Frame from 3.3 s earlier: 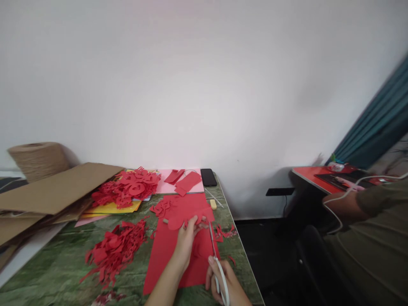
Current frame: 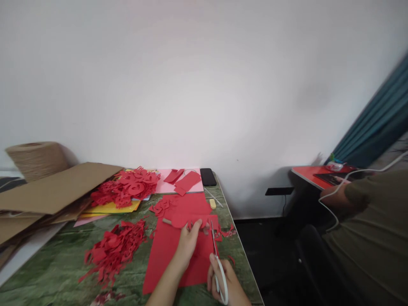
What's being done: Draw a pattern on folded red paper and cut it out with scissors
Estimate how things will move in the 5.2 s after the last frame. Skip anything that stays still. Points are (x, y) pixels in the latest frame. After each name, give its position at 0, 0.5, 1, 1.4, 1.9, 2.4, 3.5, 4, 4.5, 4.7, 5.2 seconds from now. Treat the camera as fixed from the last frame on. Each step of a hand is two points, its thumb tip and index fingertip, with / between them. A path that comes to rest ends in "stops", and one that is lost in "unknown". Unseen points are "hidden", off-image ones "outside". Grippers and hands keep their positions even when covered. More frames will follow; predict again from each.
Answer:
left hand: (201, 219)/(205, 225) (204, 222)/(208, 226) (205, 222)/(209, 227) (197, 216)/(198, 218) (198, 216)/(200, 218) (201, 217)/(204, 218) stops

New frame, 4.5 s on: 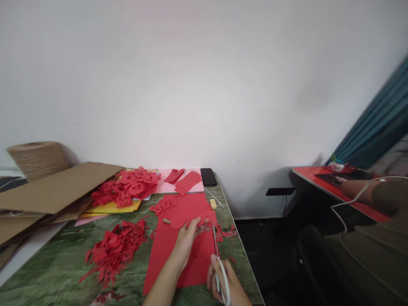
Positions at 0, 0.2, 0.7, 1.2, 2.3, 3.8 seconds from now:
left hand: (201, 217)/(203, 218) (200, 217)/(204, 219) (201, 218)/(203, 220) (200, 218)/(202, 221) (202, 220)/(205, 222) (202, 220)/(201, 226)

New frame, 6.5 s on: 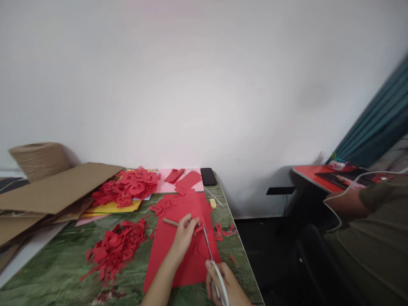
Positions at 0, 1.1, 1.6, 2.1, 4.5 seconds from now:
white-handled scissors: (212, 261) (222, 256) (245, 258) (245, 256) (214, 260)
folded red paper cutout: (194, 208) (195, 212) (211, 229) (211, 232) (189, 216)
left hand: (199, 218)/(198, 225) (203, 218)/(204, 223) (218, 239)/(221, 246) (220, 241)/(214, 251) (203, 220)/(199, 221)
right hand: (208, 261)/(208, 288) (213, 261)/(202, 271) (218, 251)/(215, 250) (219, 250)/(219, 261) (208, 266)/(207, 288)

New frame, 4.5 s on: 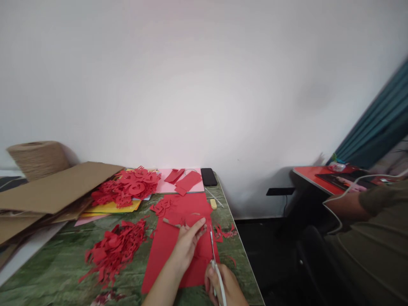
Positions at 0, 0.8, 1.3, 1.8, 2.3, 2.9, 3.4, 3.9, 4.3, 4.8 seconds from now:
white-handled scissors: (215, 261) (225, 257) (248, 258) (247, 256) (217, 261) (253, 261) (250, 255) (245, 255) (252, 257) (252, 258)
folded red paper cutout: (190, 217) (188, 217) (206, 227) (204, 229) (189, 216) (210, 234) (210, 233) (211, 228) (211, 227) (207, 230)
left hand: (204, 221)/(199, 222) (206, 223)/(200, 226) (221, 242)/(215, 235) (221, 244)/(217, 241) (208, 223)/(206, 223) (227, 261)/(217, 250) (228, 258)/(224, 254) (223, 239)/(220, 246) (223, 243)/(217, 243) (225, 245)/(222, 242)
right hand: (209, 268)/(207, 290) (218, 258)/(207, 270) (221, 252)/(221, 256) (221, 252)/(218, 257) (210, 265)/(206, 285) (226, 252)/(226, 250) (227, 252)/(223, 253) (224, 250)/(218, 247) (227, 249)/(223, 252) (227, 250)/(224, 251)

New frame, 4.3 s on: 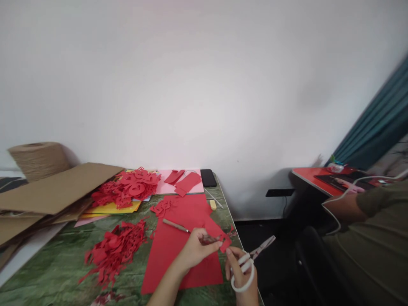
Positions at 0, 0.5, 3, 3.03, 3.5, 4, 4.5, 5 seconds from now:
white-handled scissors: (251, 258) (252, 258) hidden hidden (216, 260) stops
folded red paper cutout: (211, 228) (207, 230) (188, 217) (188, 217) (189, 218) (192, 223) stops
left hand: (223, 244)/(217, 243) (224, 245)/(222, 243) (210, 224)/(208, 223) (210, 224)/(208, 223) (211, 225)/(209, 228) (213, 228)/(210, 230) stops

